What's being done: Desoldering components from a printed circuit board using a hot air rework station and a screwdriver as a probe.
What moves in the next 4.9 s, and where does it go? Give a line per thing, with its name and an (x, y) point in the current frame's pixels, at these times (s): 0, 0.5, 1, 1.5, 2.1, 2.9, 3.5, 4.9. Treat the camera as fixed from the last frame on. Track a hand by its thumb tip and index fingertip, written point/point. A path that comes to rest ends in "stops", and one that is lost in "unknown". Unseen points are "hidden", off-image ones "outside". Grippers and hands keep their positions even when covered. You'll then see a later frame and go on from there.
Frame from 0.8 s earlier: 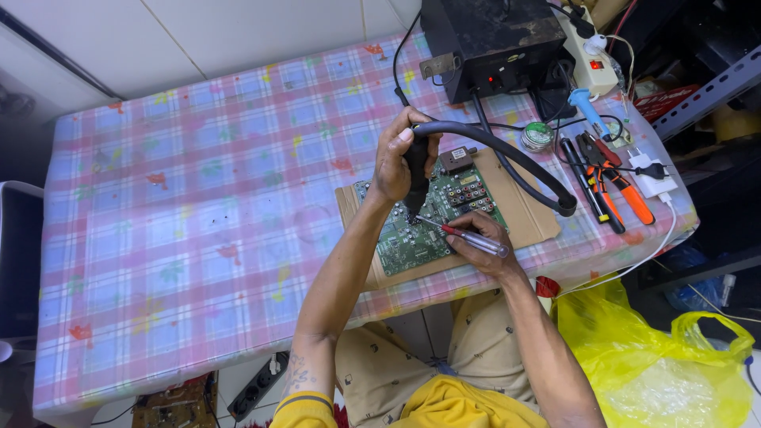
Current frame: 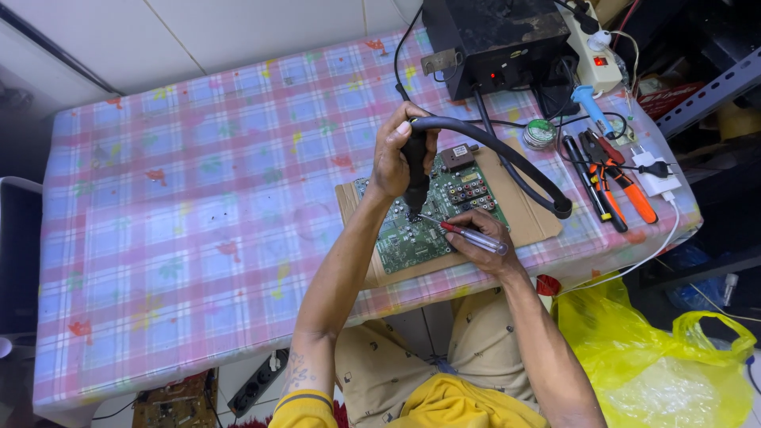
clear and red screwdriver: (466, 234) (468, 235) (473, 235) (471, 230) (464, 209) (460, 220) (454, 220) (454, 220)
left hand: (405, 124)/(435, 129) (407, 125)/(435, 131) (409, 126)/(437, 133) (411, 129)/(438, 135) (410, 126)/(437, 133) (414, 127)/(443, 134) (416, 130)/(444, 137) (435, 127)/(450, 139)
right hand: (449, 237)/(449, 223) (449, 239)/(451, 225) (454, 235)/(456, 221) (450, 229)/(452, 215) (457, 210)/(447, 199) (463, 211)/(439, 204) (528, 124)/(484, 101) (505, 103)/(471, 78)

